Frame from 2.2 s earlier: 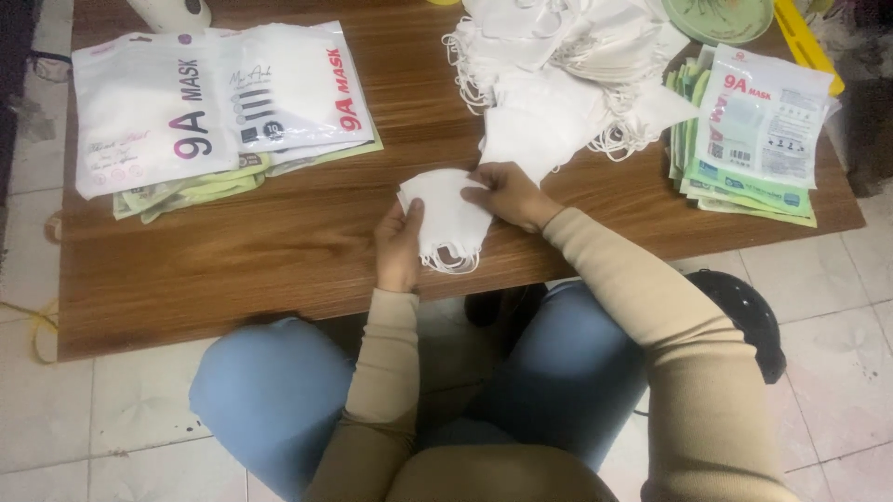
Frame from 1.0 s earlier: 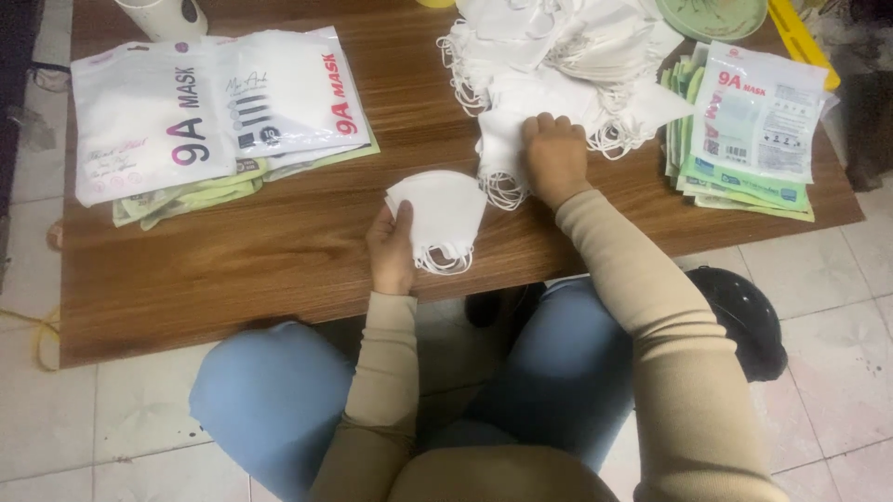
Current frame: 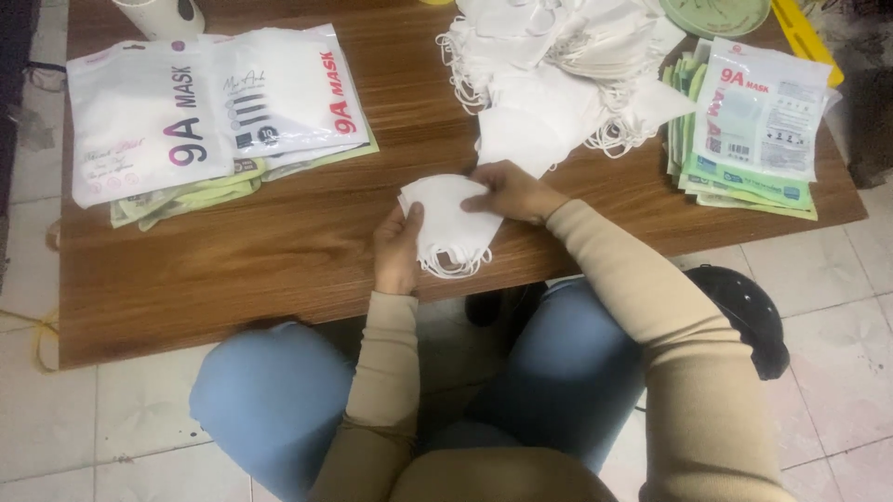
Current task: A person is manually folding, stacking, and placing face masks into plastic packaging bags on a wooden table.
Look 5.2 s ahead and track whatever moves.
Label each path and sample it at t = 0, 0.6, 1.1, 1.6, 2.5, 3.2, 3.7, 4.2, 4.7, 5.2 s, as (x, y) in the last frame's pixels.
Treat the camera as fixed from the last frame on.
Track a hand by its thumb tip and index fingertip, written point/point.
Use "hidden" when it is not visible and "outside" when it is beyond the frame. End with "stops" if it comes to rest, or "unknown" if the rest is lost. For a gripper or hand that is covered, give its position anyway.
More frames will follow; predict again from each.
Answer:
white face mask: (530, 128) (519, 133) (512, 124) (459, 202) hidden hidden hidden hidden hidden hidden
white face mask: hidden hidden hidden (529, 123) (519, 130) (496, 144) (457, 214) hidden hidden hidden
right hand: (459, 210)/(461, 197) (528, 154)/(540, 123) (529, 127)/(533, 119) (472, 185)/(471, 184) (525, 153)/(540, 130) (512, 132)/(513, 123) (459, 204)/(463, 196) (526, 150)/(539, 124) (527, 151)/(534, 137) (547, 109)/(555, 98)

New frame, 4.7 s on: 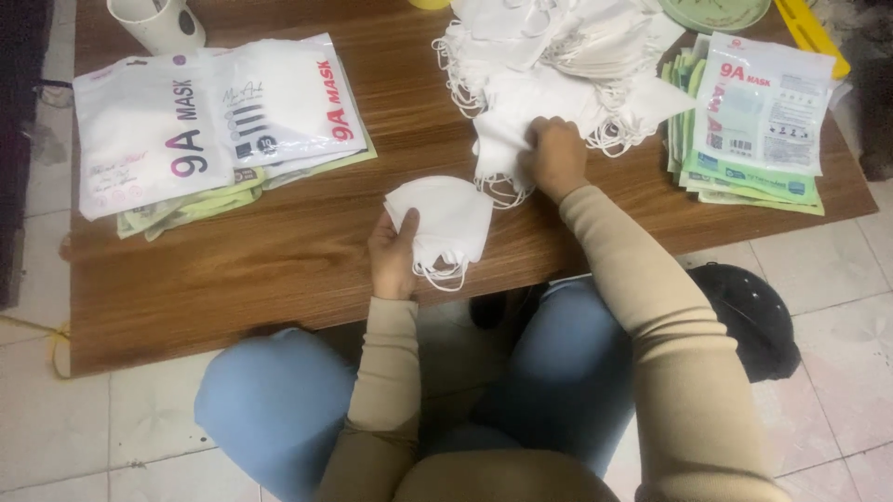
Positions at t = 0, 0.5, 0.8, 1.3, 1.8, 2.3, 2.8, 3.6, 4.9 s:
stack of white face masks: (442, 220) (441, 220) (444, 224) (422, 214) (412, 207) (421, 206) (430, 203) (455, 228) (413, 229)
white face mask: (513, 134) (523, 121) (459, 196) hidden hidden hidden hidden hidden hidden
left hand: (417, 208)/(408, 199) (415, 208)/(406, 198) (413, 203)/(409, 194) (393, 199)/(349, 186) (359, 186)/(391, 199) (373, 198)/(406, 203) (353, 189)/(375, 188) (447, 232)/(436, 207) (369, 180)/(424, 186)
right hand: (525, 154)/(532, 139) (544, 111)/(551, 100) (480, 176)/(477, 167) (460, 204)/(441, 164) (427, 227)/(423, 189) (433, 226)/(429, 193) (446, 202)/(451, 188) (456, 213)/(446, 179) (428, 217)/(417, 191)

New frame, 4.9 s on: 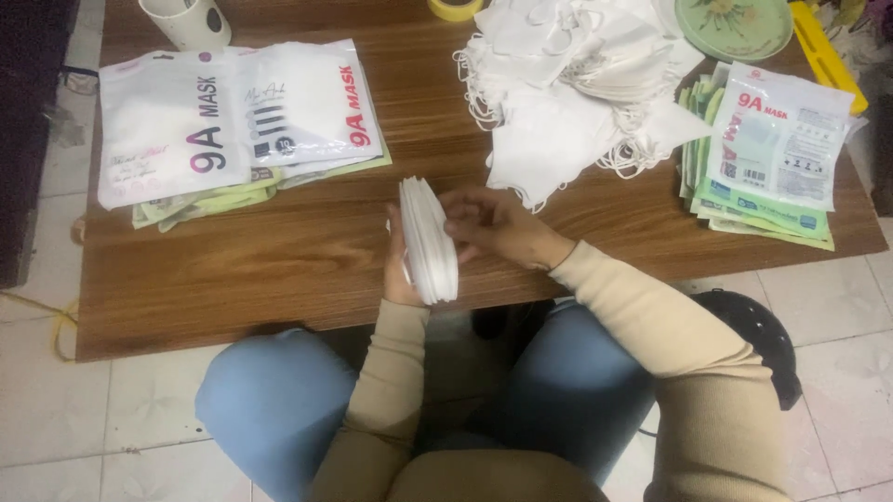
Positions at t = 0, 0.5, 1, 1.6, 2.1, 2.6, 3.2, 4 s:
left hand: (387, 189)/(441, 198) (381, 191)/(450, 197) (360, 242)/(422, 241) (356, 267)/(414, 262) (356, 271)/(412, 266) (360, 275)/(413, 269) (361, 285)/(412, 278) (389, 224)/(434, 224)
right hand: (443, 229)/(433, 202) (452, 223)/(436, 189) (449, 210)/(442, 215) (443, 221)/(435, 190) (436, 225)/(433, 207) (437, 230)/(436, 206) (435, 220)/(433, 203) (437, 219)/(428, 206)

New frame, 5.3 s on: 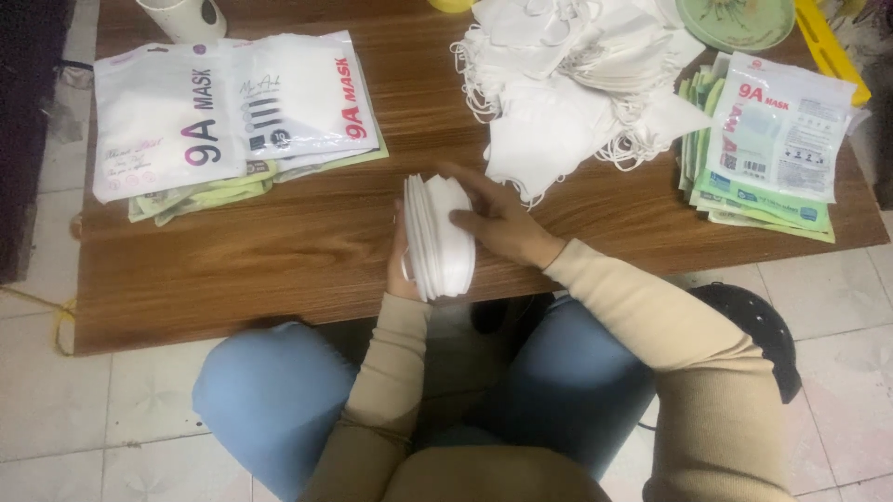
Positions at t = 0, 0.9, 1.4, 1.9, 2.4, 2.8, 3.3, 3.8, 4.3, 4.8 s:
stack of white face masks: (438, 237) (440, 239) (440, 239) (443, 239) (440, 238) (441, 238) (446, 240) (444, 241) (435, 191) (434, 172)
left hand: (397, 195)/(444, 200) (401, 196)/(450, 200) (403, 198)/(453, 202) (409, 196)/(455, 199) (411, 190)/(455, 194) (411, 190)/(453, 194) (411, 195)/(451, 199) (436, 196)/(426, 205) (448, 218)/(422, 185) (438, 202)/(403, 154)
right hand: (444, 210)/(434, 169) (448, 211)/(432, 195) (437, 224)/(429, 196) (432, 231)/(428, 198) (441, 223)/(435, 186) (447, 212)/(435, 185) (431, 226)/(427, 190) (435, 231)/(452, 168) (463, 193)/(468, 165) (452, 192)/(448, 158)

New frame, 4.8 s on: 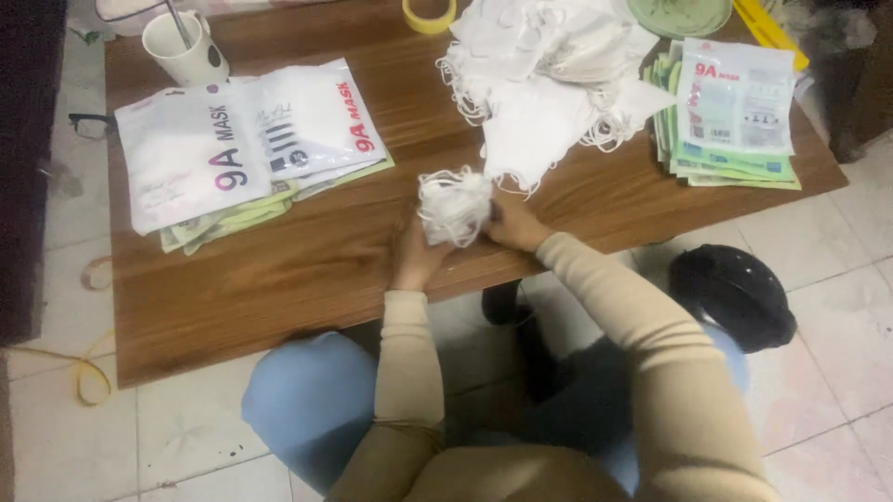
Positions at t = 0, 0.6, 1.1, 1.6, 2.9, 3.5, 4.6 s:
stack of white face masks: (455, 206) (372, 224) (368, 207) (418, 197) (385, 155) (374, 161) (555, 166)
clear 9A mask bag with red print: (737, 98) (737, 98) (768, 161) (814, 162) (826, 123) (465, 214) (462, 217)
left hand: (459, 236)/(427, 190) (389, 248)/(368, 232) (391, 224)/(374, 214) (431, 228)/(415, 205) (413, 179)/(379, 153) (404, 176)/(382, 166) (509, 275)/(478, 223)
right hand: (470, 224)/(467, 193) (513, 183)/(516, 157) (697, 231)/(693, 205) (730, 235)/(726, 218) (772, 172)/(776, 155) (431, 195)/(440, 195) (552, 155)/(565, 144)

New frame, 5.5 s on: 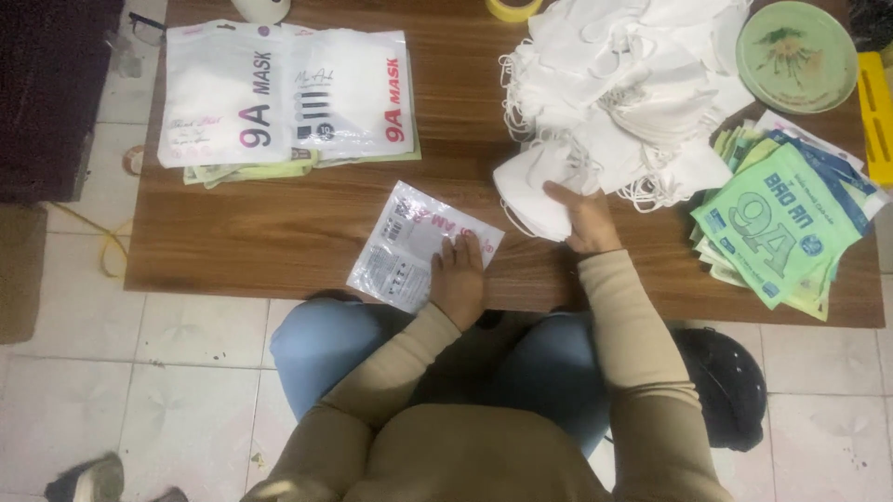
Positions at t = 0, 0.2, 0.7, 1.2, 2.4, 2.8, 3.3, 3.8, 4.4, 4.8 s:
stack of white face masks: (544, 187) (550, 187) (485, 238) (480, 248) (426, 279) (414, 310) (423, 217) (535, 65) (484, 26) (484, 26)
clear 9A mask bag with red print: (423, 248) (419, 248) (419, 254) (416, 264) (429, 282) (434, 317) (447, 199) (552, 55) (501, 11) (501, 11)
left hand: (477, 285)/(468, 236) (470, 272)/(470, 244) (466, 251)/(468, 239) (443, 236)/(444, 231) (495, 274)/(496, 244) (452, 243)/(438, 219) (418, 167)/(420, 175) (379, 154)/(353, 140) (406, 156)/(388, 139) (454, 152)/(450, 136)
right hand: (541, 181)/(563, 159) (539, 179)/(563, 158) (480, 224)/(475, 207) (463, 243)/(473, 220) (485, 216)/(484, 211) (550, 179)/(540, 177) (477, 221)/(489, 200) (602, 114)/(642, 124) (549, 117)/(577, 91) (568, 163)/(593, 129)

